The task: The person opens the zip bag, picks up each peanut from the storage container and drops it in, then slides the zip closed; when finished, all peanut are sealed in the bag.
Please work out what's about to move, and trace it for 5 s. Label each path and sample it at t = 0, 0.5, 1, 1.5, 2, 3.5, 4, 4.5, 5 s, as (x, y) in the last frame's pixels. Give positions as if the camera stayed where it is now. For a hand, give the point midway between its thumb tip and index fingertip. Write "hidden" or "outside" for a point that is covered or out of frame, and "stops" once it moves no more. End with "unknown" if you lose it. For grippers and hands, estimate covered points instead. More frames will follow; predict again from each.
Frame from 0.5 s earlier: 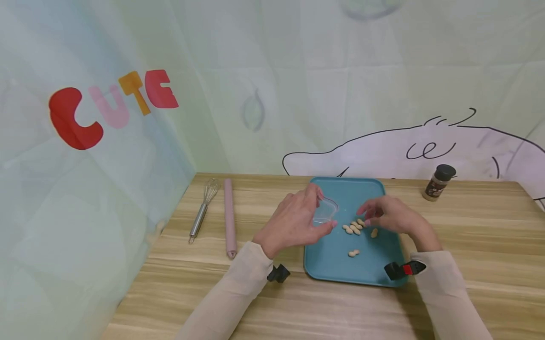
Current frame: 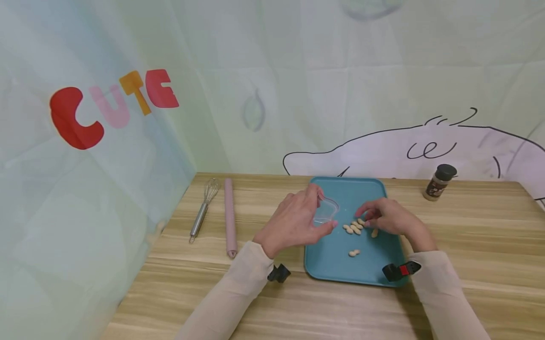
peanut in shell: (362, 222) (363, 221) (364, 215) (358, 204) (349, 200) hidden hidden hidden hidden
right hand: (350, 220) (351, 220) (352, 214) (347, 205) (339, 198) (328, 202) (345, 207) (357, 219) (364, 229)

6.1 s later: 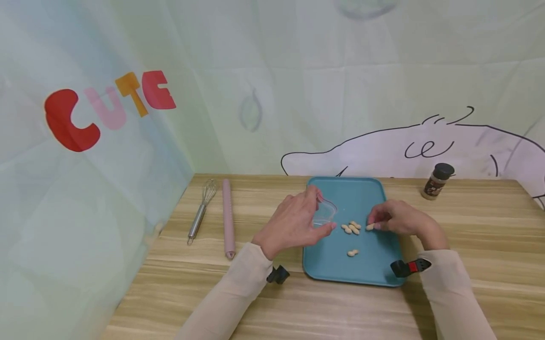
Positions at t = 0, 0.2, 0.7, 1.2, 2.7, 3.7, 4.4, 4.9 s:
peanut in shell: (370, 227) (367, 219) (356, 201) (341, 205) hidden hidden hidden hidden
right hand: (359, 226) (356, 217) (346, 200) (331, 204) (328, 206) (344, 245) (340, 252) (339, 246)

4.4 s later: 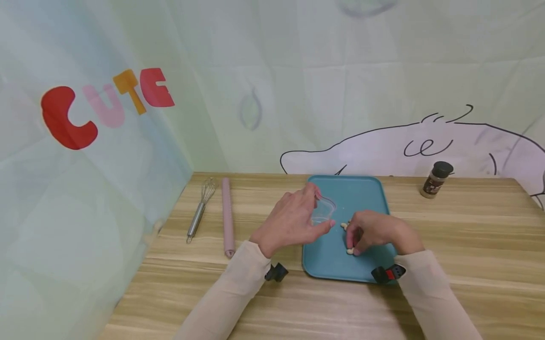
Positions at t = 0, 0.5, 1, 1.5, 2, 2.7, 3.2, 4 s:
peanut in shell: (351, 250) (349, 245) (346, 211) (337, 203) (325, 215) hidden hidden hidden
right hand: (339, 251) (338, 244) (335, 210) (328, 201) (324, 206) (338, 205) (342, 216) (341, 221)

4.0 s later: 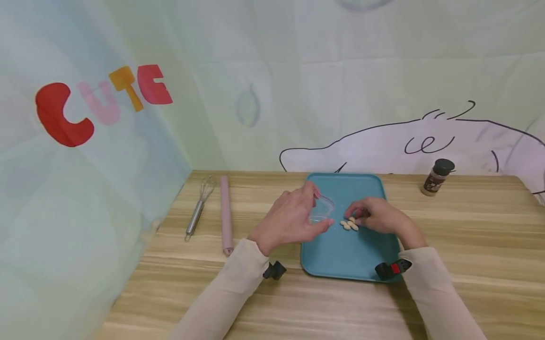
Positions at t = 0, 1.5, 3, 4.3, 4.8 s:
peanut in shell: (353, 220) (340, 193) hidden hidden hidden
right hand: (341, 219) (331, 192) (329, 198) (339, 224) (342, 222)

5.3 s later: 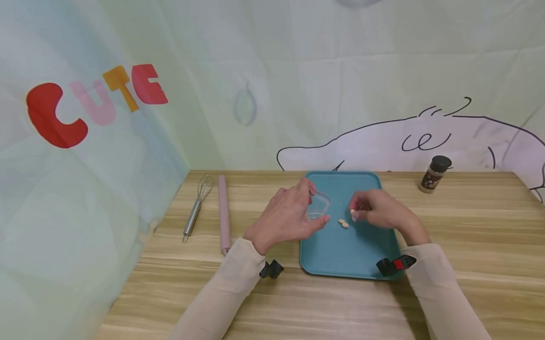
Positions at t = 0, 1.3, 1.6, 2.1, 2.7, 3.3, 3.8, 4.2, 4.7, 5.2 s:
peanut in shell: (353, 214) (331, 197) (331, 198) (332, 200) hidden hidden hidden hidden hidden hidden
peanut in shell: (343, 223) (343, 223) (343, 223) (343, 223) (343, 223) (343, 223) (343, 223) (342, 222) (342, 215) (346, 198)
right hand: (340, 213) (320, 197) (320, 199) (321, 200) (321, 200) (329, 201) (330, 216) (328, 219) (329, 214) (332, 199)

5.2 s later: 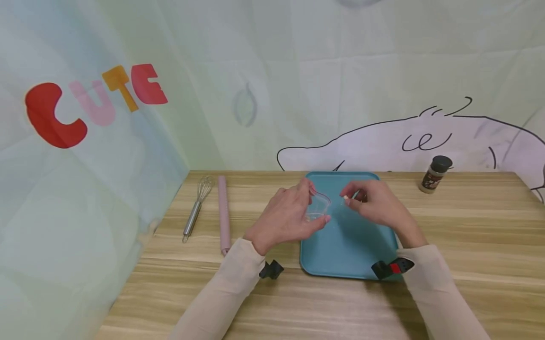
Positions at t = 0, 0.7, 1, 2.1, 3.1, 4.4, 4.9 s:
peanut in shell: (346, 198) (339, 193) (333, 197) hidden hidden hidden hidden
left hand: (310, 206) (311, 206) (311, 206) (311, 207) (311, 207) (298, 185) (299, 184)
right hand: (332, 199) (328, 192) (323, 196) (321, 202) (316, 210) (336, 179) (331, 185)

